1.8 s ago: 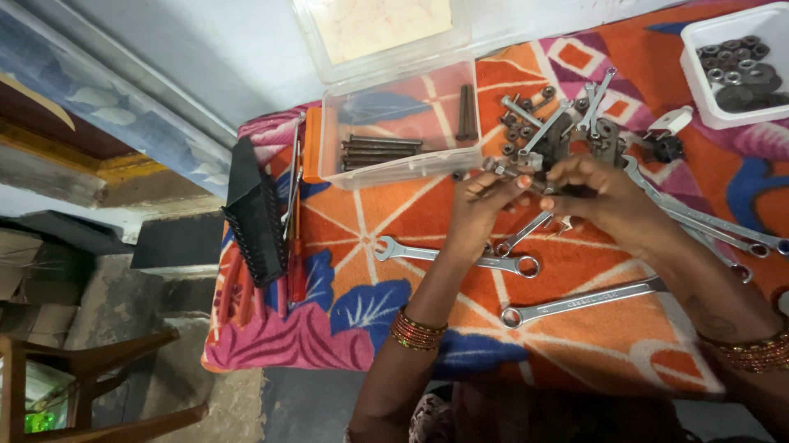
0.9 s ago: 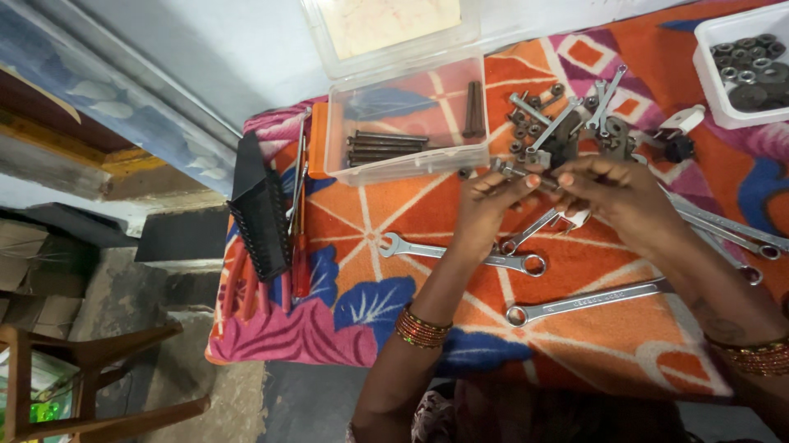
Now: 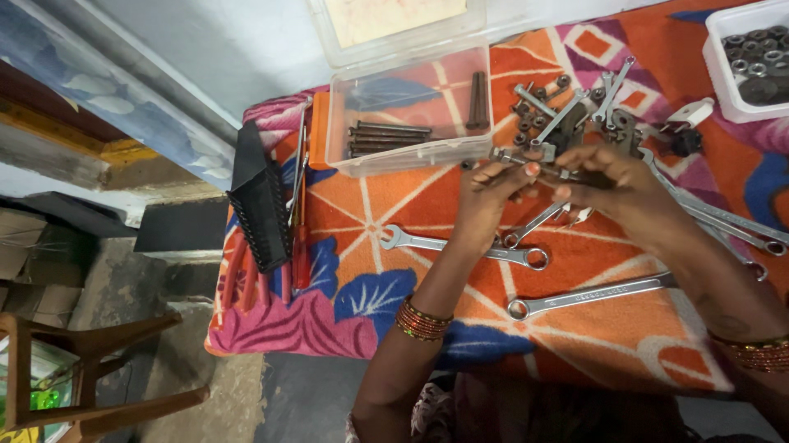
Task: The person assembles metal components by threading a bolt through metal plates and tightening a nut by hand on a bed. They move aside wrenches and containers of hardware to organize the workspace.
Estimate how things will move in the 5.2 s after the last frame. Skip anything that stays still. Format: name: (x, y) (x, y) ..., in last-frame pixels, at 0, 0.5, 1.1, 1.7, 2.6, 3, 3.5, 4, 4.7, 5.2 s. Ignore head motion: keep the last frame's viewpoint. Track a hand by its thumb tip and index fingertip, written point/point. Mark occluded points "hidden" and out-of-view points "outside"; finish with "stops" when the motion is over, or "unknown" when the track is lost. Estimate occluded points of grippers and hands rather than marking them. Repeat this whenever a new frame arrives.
left hand: (531, 171)/(535, 159) (532, 172)/(537, 160) (531, 171)/(536, 157) (533, 170)/(536, 157) (532, 169)/(530, 173) (530, 167)/(529, 169) (527, 165)/(528, 168) (527, 164)/(529, 166) (520, 161)/(526, 163) (515, 160)/(521, 167)
right hand: (562, 193)/(559, 172) (571, 173)/(557, 179) (568, 183)/(571, 170) (580, 167)/(565, 168) (576, 172)/(565, 175) (575, 173)/(562, 167) (572, 174)/(560, 174) (569, 173)/(555, 179) (567, 189)/(568, 172) (572, 182)/(568, 173)

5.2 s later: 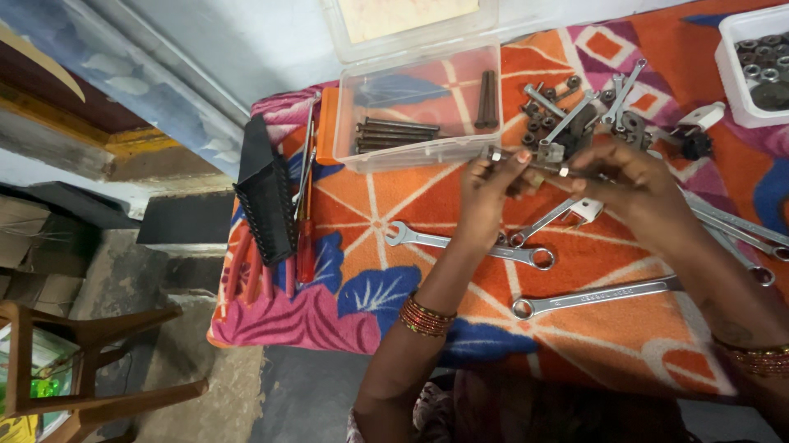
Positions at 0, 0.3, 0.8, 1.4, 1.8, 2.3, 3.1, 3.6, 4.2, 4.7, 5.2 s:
left hand: (525, 157)/(529, 165) (529, 159)/(534, 160) (525, 160)/(532, 160) (529, 157)/(533, 164) (526, 157)/(530, 159) (526, 157)/(531, 158) (544, 166)/(547, 171) (536, 161)/(540, 170) (534, 161)/(536, 170) (534, 161)/(537, 171) (532, 160)/(536, 163)
right hand: (581, 181)/(576, 172) (571, 184)/(570, 172) (579, 185)/(574, 170) (581, 172)/(571, 168) (593, 175)/(585, 163) (583, 176)/(574, 167) (587, 178)/(577, 166) (592, 176)/(589, 164) (594, 163)/(586, 161) (585, 176)/(583, 165) (584, 184)/(580, 171)

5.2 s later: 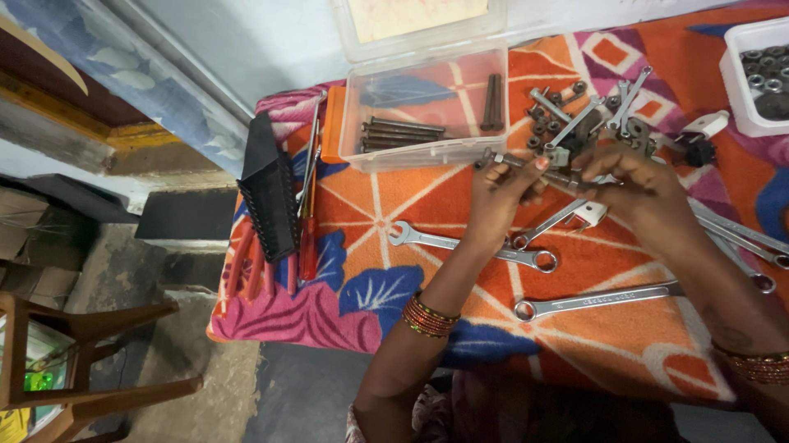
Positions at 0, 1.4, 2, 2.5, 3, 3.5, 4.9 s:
right hand: (590, 191)/(587, 178) (580, 191)/(576, 183) (582, 190)/(578, 177) (583, 190)/(581, 184) (579, 189)/(575, 181) (579, 195)/(577, 186) (579, 180)/(565, 187)

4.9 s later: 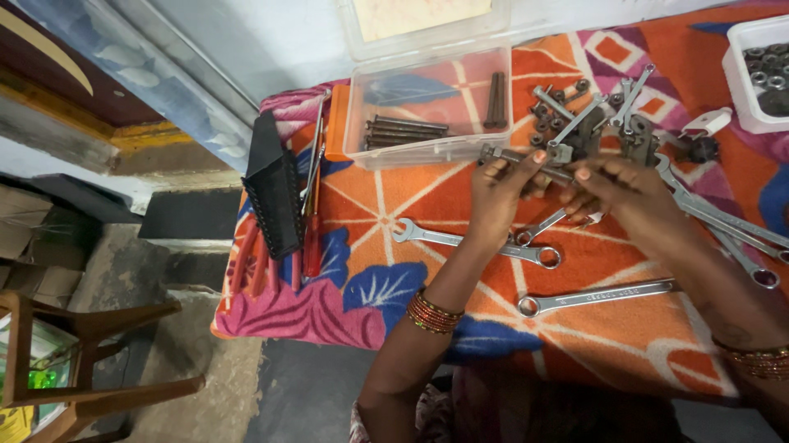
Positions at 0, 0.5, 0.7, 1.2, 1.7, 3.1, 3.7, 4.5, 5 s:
right hand: (582, 177)/(567, 184) (582, 179)/(565, 177) (578, 193)/(575, 178) (579, 190)/(575, 178) (586, 185)/(581, 182) (585, 191)/(580, 184) (591, 186)/(590, 174) (583, 188)/(579, 177) (584, 184)/(585, 173)

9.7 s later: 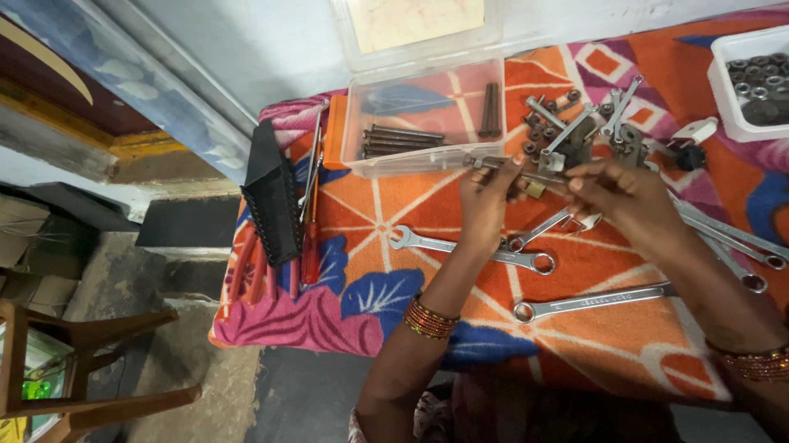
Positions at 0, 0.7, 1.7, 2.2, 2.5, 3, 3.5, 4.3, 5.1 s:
long steel hex bolt: (535, 175) (532, 175) (530, 174) (528, 172) (526, 171) (517, 171) (513, 166) (519, 163) (524, 177)
small steel hex nut: (573, 183) (576, 185) (576, 182) (576, 181) (580, 181) (591, 164) outside hidden hidden
right hand: (580, 187)/(570, 181) (590, 183)/(581, 175) (581, 180)/(567, 179) (585, 179)/(571, 177) (589, 180)/(589, 169) (592, 167)/(592, 149) outside outside (548, 200)/(557, 181)

